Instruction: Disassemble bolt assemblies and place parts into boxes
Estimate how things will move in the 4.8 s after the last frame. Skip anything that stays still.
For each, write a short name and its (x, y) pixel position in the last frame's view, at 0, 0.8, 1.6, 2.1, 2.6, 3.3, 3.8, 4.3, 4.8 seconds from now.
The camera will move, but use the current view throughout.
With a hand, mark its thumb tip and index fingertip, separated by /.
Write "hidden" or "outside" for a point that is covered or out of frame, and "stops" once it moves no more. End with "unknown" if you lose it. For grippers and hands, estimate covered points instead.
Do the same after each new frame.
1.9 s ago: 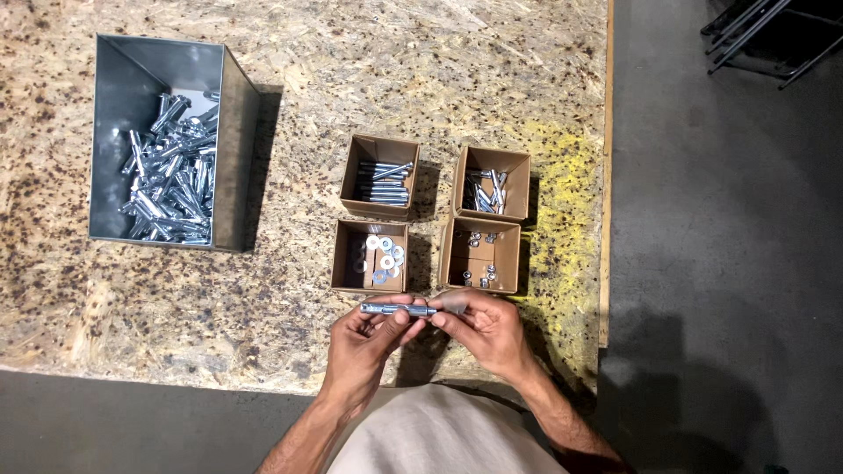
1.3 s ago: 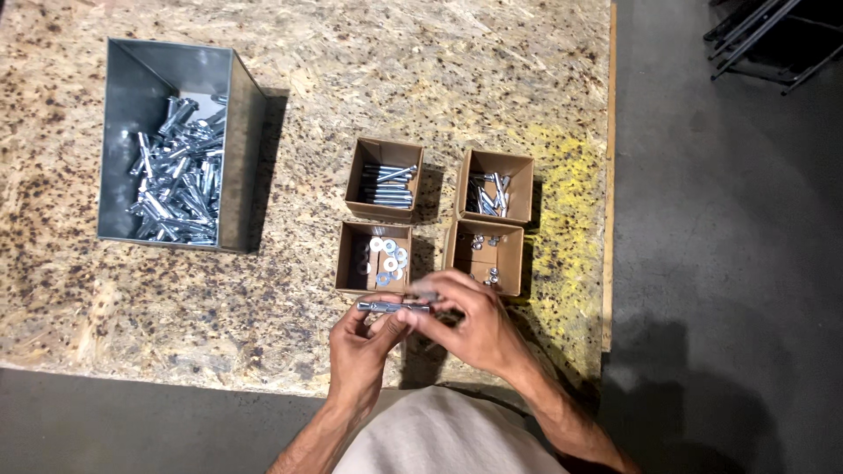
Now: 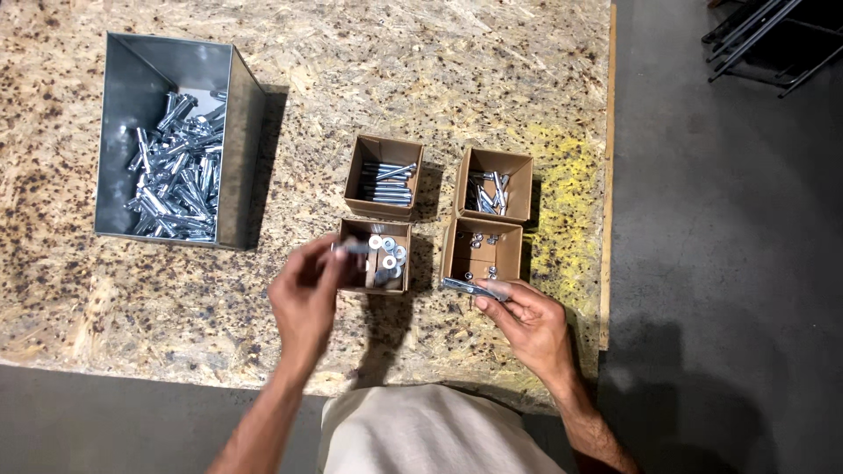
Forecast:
cardboard box of bolts: (385, 176) (385, 176) (385, 176) (385, 176) (385, 176) (385, 176) (385, 176) (386, 173) (412, 169)
cardboard box of washers: (374, 257) (374, 257) (374, 257) (374, 257) (374, 257) (378, 245) (380, 245) (383, 246) (400, 244)
steel anchor sleeve: (472, 288) (484, 277) (518, 176) hidden hidden hidden hidden hidden hidden
left hand: (341, 253)/(333, 242) (364, 181)/(359, 165) (415, 326)/(425, 312) (407, 322)/(414, 306) (374, 314)/(373, 314) (379, 286)/(377, 294) (310, 238)/(324, 254) (349, 223)/(338, 182) (372, 222)/(369, 174)
right hand: (481, 308)/(482, 286) (505, 296)/(495, 281) (522, 189)/(533, 180) (588, 156)/(601, 132) (590, 257)/(591, 241) (506, 288)/(527, 280) (542, 264)/(539, 258) (529, 207)/(541, 173) (524, 212)/(536, 174)

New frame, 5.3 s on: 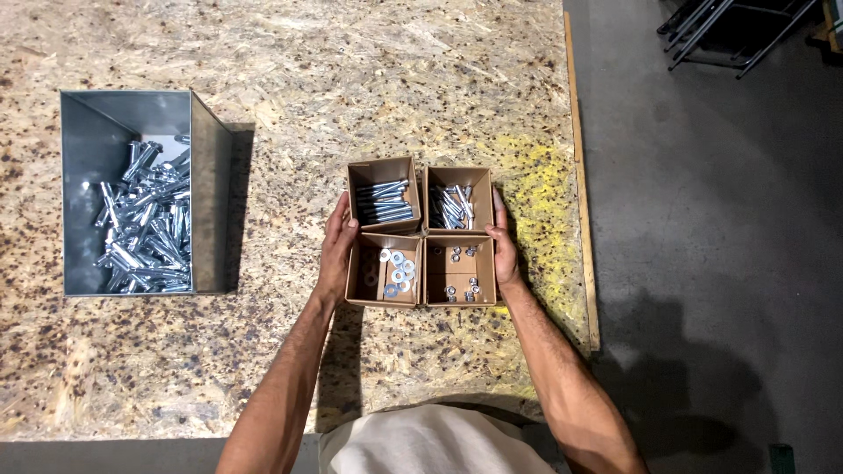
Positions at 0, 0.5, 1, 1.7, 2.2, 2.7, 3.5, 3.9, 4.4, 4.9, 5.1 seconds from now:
cardboard box of bolts: (385, 195) (387, 201) (387, 201) (387, 201) (389, 219) (390, 247) stops
cardboard box of sleeves: (460, 200) (459, 201) (459, 203) (459, 203) (462, 221) (463, 248) stops
cardboard box of washers: (383, 270) (385, 272) (386, 282) (390, 265) (387, 291) (387, 321) (391, 326) stops
cardboard box of nuts: (460, 270) (461, 271) (465, 274) (465, 267) (465, 294) (466, 322) stops
left hand: (353, 221)/(343, 193) (350, 225)/(346, 196) (357, 287)/(333, 247) (345, 193)/(329, 161) (360, 228)/(349, 186) (355, 263)/(336, 221) (351, 329)/(335, 285) (341, 311)/(347, 267) (355, 312)/(345, 267) stops
right hand: (496, 224)/(503, 188) (494, 224)/(500, 186) (498, 304)/(509, 269) (514, 202)/(514, 171) (501, 229)/(503, 193) (510, 266)/(515, 229) (513, 349)/(515, 308) (525, 315)/(513, 276) (515, 318)/(508, 275) stops

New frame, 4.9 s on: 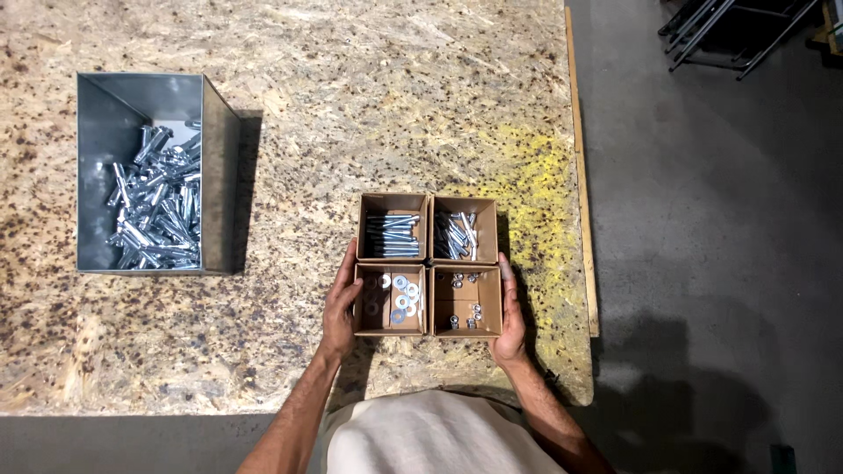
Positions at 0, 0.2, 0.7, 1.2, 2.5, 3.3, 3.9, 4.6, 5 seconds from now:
steel anchor bolt: hidden hidden hidden hidden hidden (154, 192) (416, 274) (415, 298) (409, 301)
steel anchor sleeve: hidden hidden hidden hidden hidden (159, 191) (420, 273) (419, 298) (413, 301)
small hex nut: hidden hidden hidden hidden hidden (179, 183) (443, 263) (438, 297) (432, 302)
flat steel washer: hidden hidden hidden hidden hidden hidden (439, 264) (434, 297) (427, 303)
left hand: (359, 284)/(351, 244) (358, 285)/(350, 245) (359, 286)/(351, 245) (359, 286)/(350, 245) (180, 201)/(181, 203) (138, 174)/(143, 166) (412, 290)/(421, 267) (424, 305)/(424, 295) (420, 317)/(424, 296)
right hand: (516, 293)/(508, 255) (517, 293)/(509, 257) (515, 294)/(506, 255) (515, 294)/(508, 257) (520, 275)/(516, 236) (493, 279)/(489, 248) (466, 288)/(467, 256) (443, 305)/(439, 288) (443, 311)/(440, 287)

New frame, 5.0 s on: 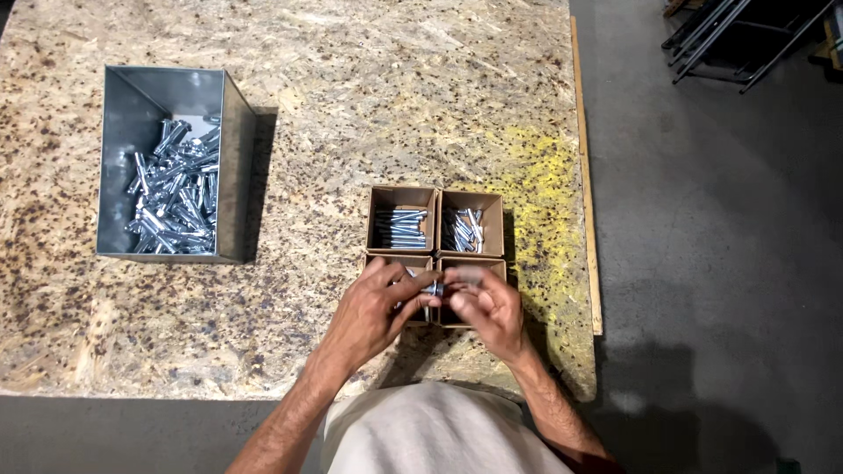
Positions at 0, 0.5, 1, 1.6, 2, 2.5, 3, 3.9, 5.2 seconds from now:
steel anchor bolt: (419, 286) (419, 298) (424, 278) (423, 283) (428, 287) (429, 289) (426, 287) (411, 283) (392, 293)
steel anchor sleeve: (423, 286) (423, 298) (427, 278) (427, 283) (431, 287) (433, 289) (430, 287) (415, 283) (396, 292)
small hex nut: (441, 288) (443, 299) (452, 277) (452, 283) (459, 289) (460, 291) (457, 289) (482, 291) hidden
flat steel washer: (436, 288) (439, 299) (447, 277) (448, 283) (455, 289) (456, 291) (451, 289) (435, 285) (416, 292)
left hand: (429, 302)/(433, 282) (430, 312)/(438, 288) (434, 290)/(444, 269) (435, 293)/(444, 273) (446, 302)/(455, 278) (445, 302)/(455, 278) (439, 301)/(448, 277) (429, 299)/(434, 274) (398, 299)/(400, 267)
right hand: (451, 297)/(449, 275) (444, 300)/(444, 288) (468, 282)/(460, 270) (460, 285)/(457, 269) (463, 305)/(465, 294) (460, 302)/(462, 294) (459, 302)/(457, 283) (489, 296)/(489, 282) (417, 308)/(414, 275)

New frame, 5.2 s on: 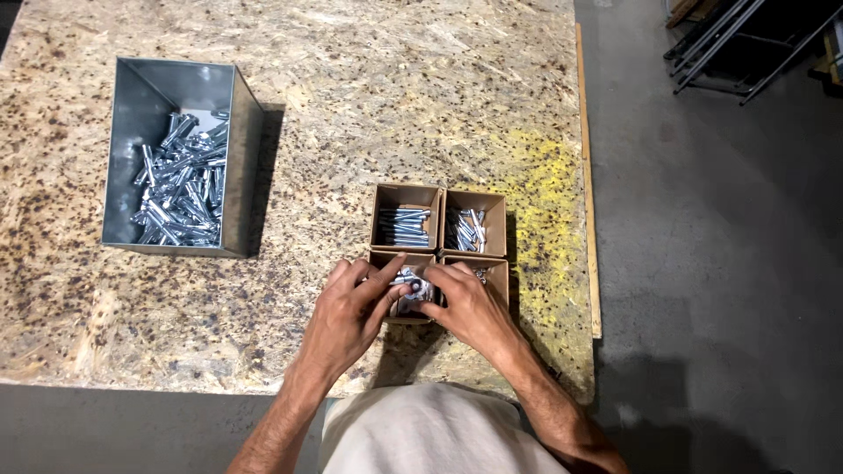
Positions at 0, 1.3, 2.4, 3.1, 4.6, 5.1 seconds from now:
steel anchor bolt: (395, 286) (425, 277) (410, 270) (381, 218) (416, 231) (416, 231)
steel anchor sleeve: (399, 286) (442, 279) (481, 270) (478, 286) (518, 244) (500, 220)
left hand: (401, 292)/(404, 261) (406, 286)/(409, 271) (378, 276)/(389, 264) (372, 237)/(371, 224) (378, 250)/(393, 212) (338, 269)/(340, 242)
right hand: (419, 303)/(416, 270) (460, 293)/(458, 269) (504, 276)/(502, 259) (502, 285)/(497, 272) (537, 245)/(549, 221) (502, 209)/(502, 192)

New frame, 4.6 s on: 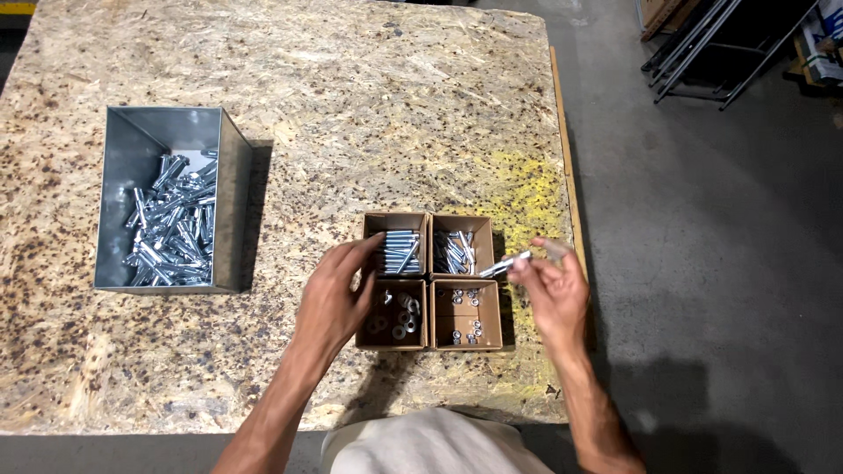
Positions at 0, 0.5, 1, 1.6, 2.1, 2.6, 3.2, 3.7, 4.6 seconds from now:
steel anchor sleeve: (504, 266) (486, 242) hidden hidden hidden hidden hidden hidden hidden
sleeve anchor bolt assembly: hidden hidden hidden hidden (129, 227) (290, 270) (400, 344) (406, 337) (399, 345)
left hand: (367, 280)/(380, 242) (328, 302)/(329, 275) (288, 284)/(292, 263) (198, 232)/(171, 237) (149, 219)/(136, 217) (284, 277)/(273, 253) (400, 362)/(406, 338) (401, 349)/(403, 331) (391, 356)/(401, 329)
right hand: (522, 266)/(532, 242) (488, 232)/(486, 215) (517, 249)/(512, 222) (499, 285)/(488, 271) (487, 285)/(477, 271) (439, 331)/(432, 306) (418, 358)/(415, 338) (422, 351)/(420, 331) (416, 353)/(411, 338)

